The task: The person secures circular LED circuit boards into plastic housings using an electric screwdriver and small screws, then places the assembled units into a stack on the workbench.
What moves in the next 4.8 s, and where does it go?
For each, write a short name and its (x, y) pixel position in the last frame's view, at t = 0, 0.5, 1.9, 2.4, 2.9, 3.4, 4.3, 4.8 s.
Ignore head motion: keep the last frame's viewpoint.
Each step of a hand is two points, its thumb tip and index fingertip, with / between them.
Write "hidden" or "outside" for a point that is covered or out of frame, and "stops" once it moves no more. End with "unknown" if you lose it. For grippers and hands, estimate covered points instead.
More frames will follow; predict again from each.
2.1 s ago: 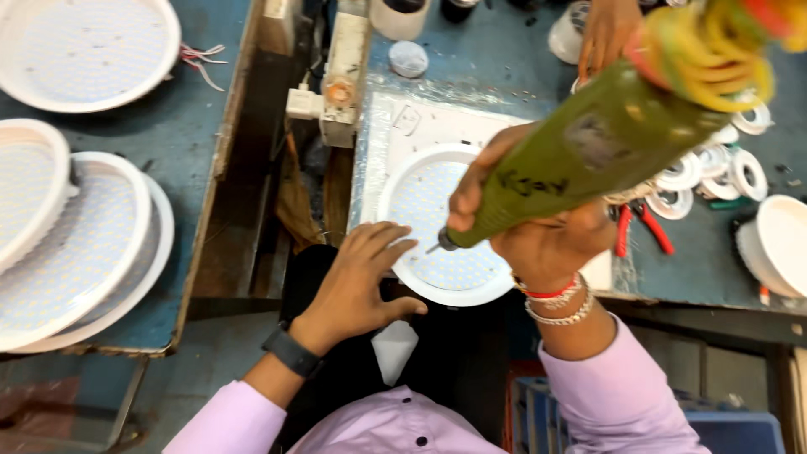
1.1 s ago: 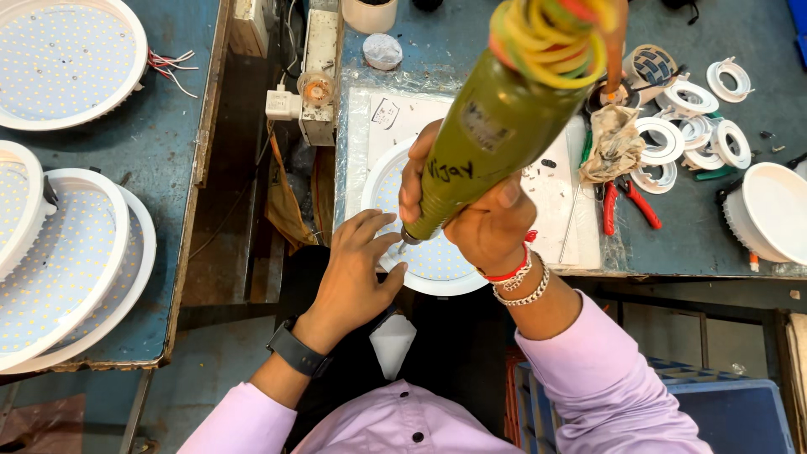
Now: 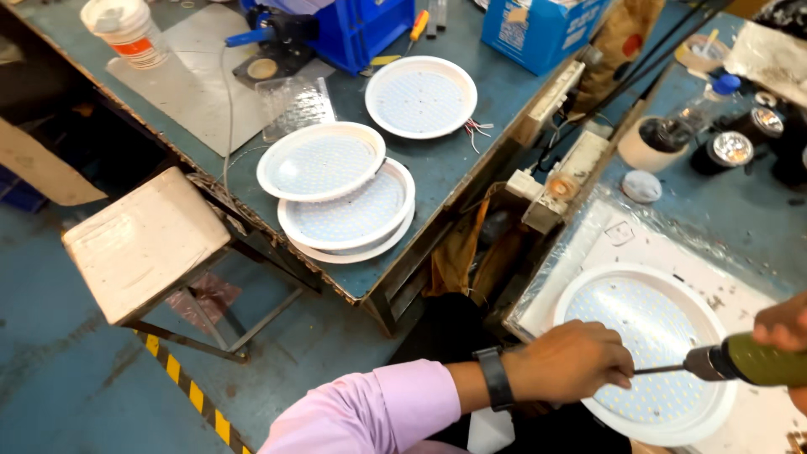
green electric screwdriver: (762, 361) (787, 362) (792, 308) outside outside outside (796, 310) outside
round white housing with LED board: (646, 353) (646, 353) (624, 348) (626, 348) (620, 348) (615, 348) stops
left hand: (626, 388)/(624, 378) (620, 380)/(630, 377) (595, 369)/(608, 349) (596, 370)/(614, 345) (599, 359)/(612, 347) (599, 352)/(606, 350) stops
right hand: outside/(756, 321) outside (799, 365)/(714, 291) outside/(760, 296) outside/(743, 291) outside/(739, 291) (804, 375)/(722, 296) outside/(730, 296)

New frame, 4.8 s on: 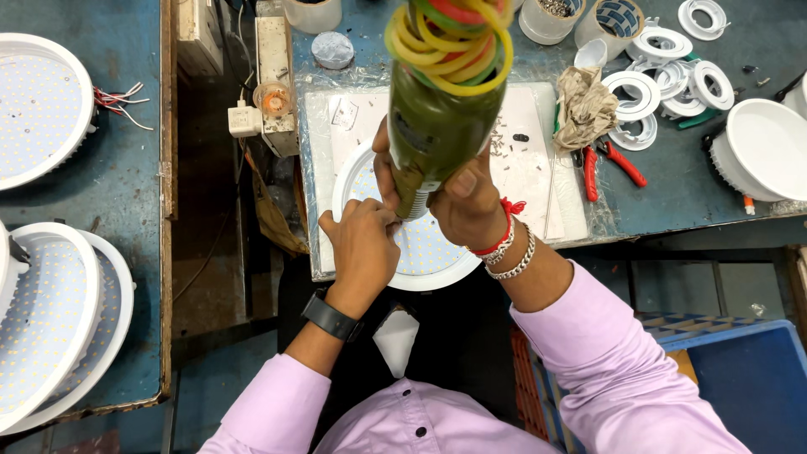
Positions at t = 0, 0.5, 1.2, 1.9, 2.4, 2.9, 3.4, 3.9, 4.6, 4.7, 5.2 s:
green electric screwdriver: (438, 120) (452, 90) (441, 90) (432, 106) (449, 124) (493, 79) (721, 59) (665, 62) (567, 155) (562, 156) (596, 15)
round white housing with LED board: (411, 209) (410, 209) (408, 210) (405, 212) (406, 210) (407, 220) (429, 233) stops
left hand: (389, 229)/(397, 227) (391, 226)/(399, 221) (378, 226)/(331, 188) (381, 229)/(330, 192) (380, 226)/(328, 190) (376, 231)/(325, 191) (480, 157)/(481, 160) (493, 174)/(501, 164) (507, 247)/(487, 245) (508, 246)/(486, 243) (451, 232)/(449, 203)
right hand: (462, 182)/(393, 133) (474, 154)/(396, 114) (489, 123)/(393, 114) (456, 164)/(386, 135) (468, 178)/(391, 159) (546, 110)/(433, 97) (788, 73)/(645, 74) (705, 106)/(616, 97) (615, 67)/(572, 62) (616, 62)/(570, 57) (662, 48)/(539, 50)

